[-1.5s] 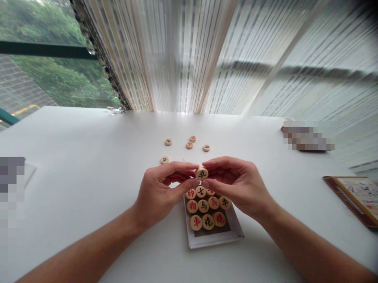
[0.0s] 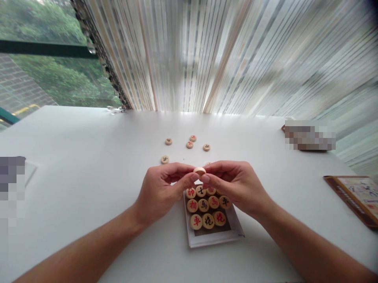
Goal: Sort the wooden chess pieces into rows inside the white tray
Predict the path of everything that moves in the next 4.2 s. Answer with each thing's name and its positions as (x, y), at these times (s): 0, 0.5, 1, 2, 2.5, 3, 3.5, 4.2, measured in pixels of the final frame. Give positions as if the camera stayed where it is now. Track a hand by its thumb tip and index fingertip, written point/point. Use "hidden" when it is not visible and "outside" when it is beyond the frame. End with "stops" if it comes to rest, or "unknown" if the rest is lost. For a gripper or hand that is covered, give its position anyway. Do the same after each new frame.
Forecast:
round wooden chess piece with black character: (200, 171) (200, 178) (201, 179) (202, 181) (201, 178) (202, 176) (201, 175) (210, 192)
left hand: (201, 177)/(202, 173) (205, 190)/(206, 171) (207, 194)/(209, 184) (202, 183)/(209, 175) (201, 180)/(202, 171) (202, 180)/(204, 174) (206, 183)/(203, 176) (198, 189)/(208, 186)
right hand: (198, 186)/(197, 176) (198, 184)/(203, 188) (195, 194)/(206, 192) (198, 193)/(203, 187) (199, 184)/(202, 183) (199, 182)/(203, 184) (200, 183)/(201, 181) (208, 205)/(205, 195)

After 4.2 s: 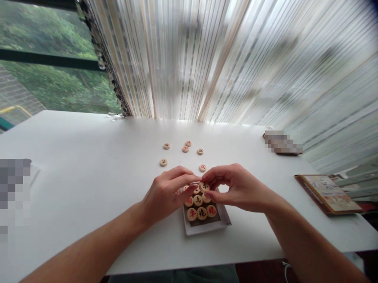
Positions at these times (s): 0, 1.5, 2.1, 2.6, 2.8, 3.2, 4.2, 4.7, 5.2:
round wooden chess piece with black character: (204, 187) (221, 211) stops
left hand: (195, 185)/(202, 182) (194, 184)/(202, 184) (194, 185)/(202, 185) (195, 185)/(202, 186) (195, 185)/(202, 186) (195, 185)/(203, 186) (179, 162)/(185, 163) (154, 144)/(156, 143) (154, 149)/(159, 147)
right hand: (202, 197)/(200, 190) (226, 216)/(221, 213) (224, 215)/(223, 217) (223, 213)/(221, 215) (222, 213)/(222, 214) (222, 212)/(222, 215) (219, 171)/(216, 166) (202, 150)/(199, 145) (200, 156)/(196, 151)

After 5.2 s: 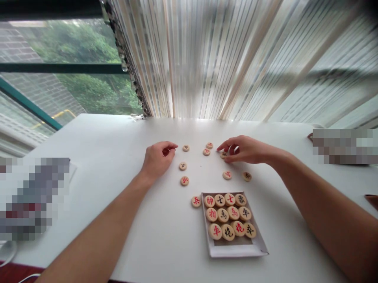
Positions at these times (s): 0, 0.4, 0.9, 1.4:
round wooden chess piece with black character: (224, 155) (222, 156) (203, 161) (196, 161)
left hand: (173, 150)/(178, 148) (175, 151)/(179, 149) (203, 160)/(204, 168) (201, 159)/(204, 163)
right hand: (224, 159)/(217, 153) (220, 160)/(221, 158) (195, 172)/(205, 166) (199, 167)/(200, 164)

